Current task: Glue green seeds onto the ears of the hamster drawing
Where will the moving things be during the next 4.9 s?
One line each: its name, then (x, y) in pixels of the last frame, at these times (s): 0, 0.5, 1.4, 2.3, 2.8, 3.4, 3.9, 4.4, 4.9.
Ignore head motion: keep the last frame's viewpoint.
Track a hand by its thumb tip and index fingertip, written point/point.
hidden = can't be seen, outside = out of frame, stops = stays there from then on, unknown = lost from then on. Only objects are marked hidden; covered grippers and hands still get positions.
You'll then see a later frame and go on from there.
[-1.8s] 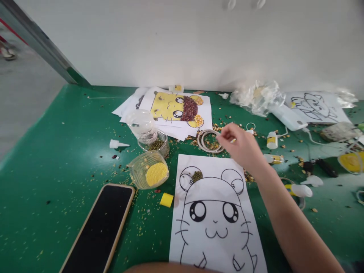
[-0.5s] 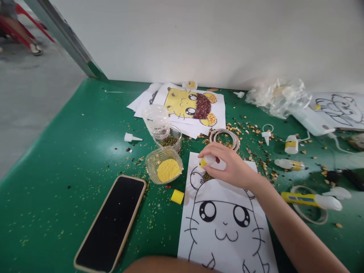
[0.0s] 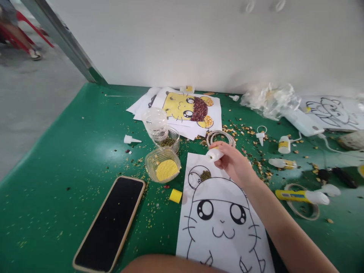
small white glue bottle with yellow label: (214, 155) (227, 167) (219, 178) (243, 182) (226, 161) (208, 165) (210, 162) (213, 161) (208, 164)
right hand: (218, 146)/(212, 149) (234, 163)/(228, 161) (228, 176)/(223, 169) (254, 180)/(248, 174) (222, 165)/(219, 151) (205, 171)/(199, 155) stops

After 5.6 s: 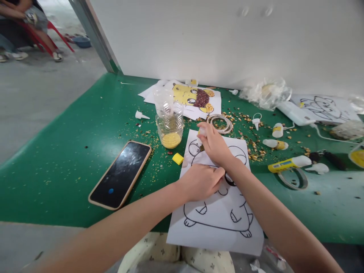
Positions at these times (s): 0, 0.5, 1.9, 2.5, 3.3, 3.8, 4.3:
small white glue bottle with yellow label: (202, 134) (204, 128) (212, 133) (211, 133) (214, 128) (205, 132) (210, 139)
left hand: (220, 180)/(217, 179) (221, 180)/(219, 177) (201, 146)/(199, 148) (200, 146)/(198, 147) (214, 177)/(212, 177) stops
right hand: (203, 132)/(198, 123) (201, 133)/(198, 122) (212, 136)/(210, 122) (212, 135)/(209, 122) (211, 127)/(212, 121) (200, 137)/(198, 126) (208, 141)/(203, 141)

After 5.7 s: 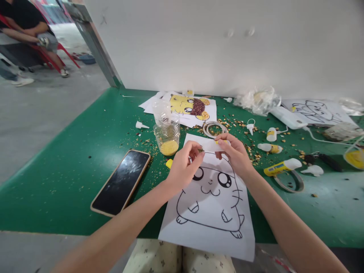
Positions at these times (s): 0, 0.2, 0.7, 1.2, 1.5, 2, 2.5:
small white glue bottle with yellow label: (222, 143) (216, 146) (215, 148) (216, 150) (219, 149) (224, 144) (229, 142)
left hand: (202, 153)/(201, 151) (206, 152)/(201, 151) (202, 149)/(201, 151) (202, 151)/(201, 155) (201, 151)/(200, 155) (198, 146)/(202, 149) (196, 145)/(203, 150)
right hand: (218, 140)/(216, 142) (216, 144)/(215, 143) (215, 146)/(214, 143) (216, 149)/(214, 146) (219, 146)/(217, 145) (229, 137)/(224, 142) (236, 131)/(228, 139)

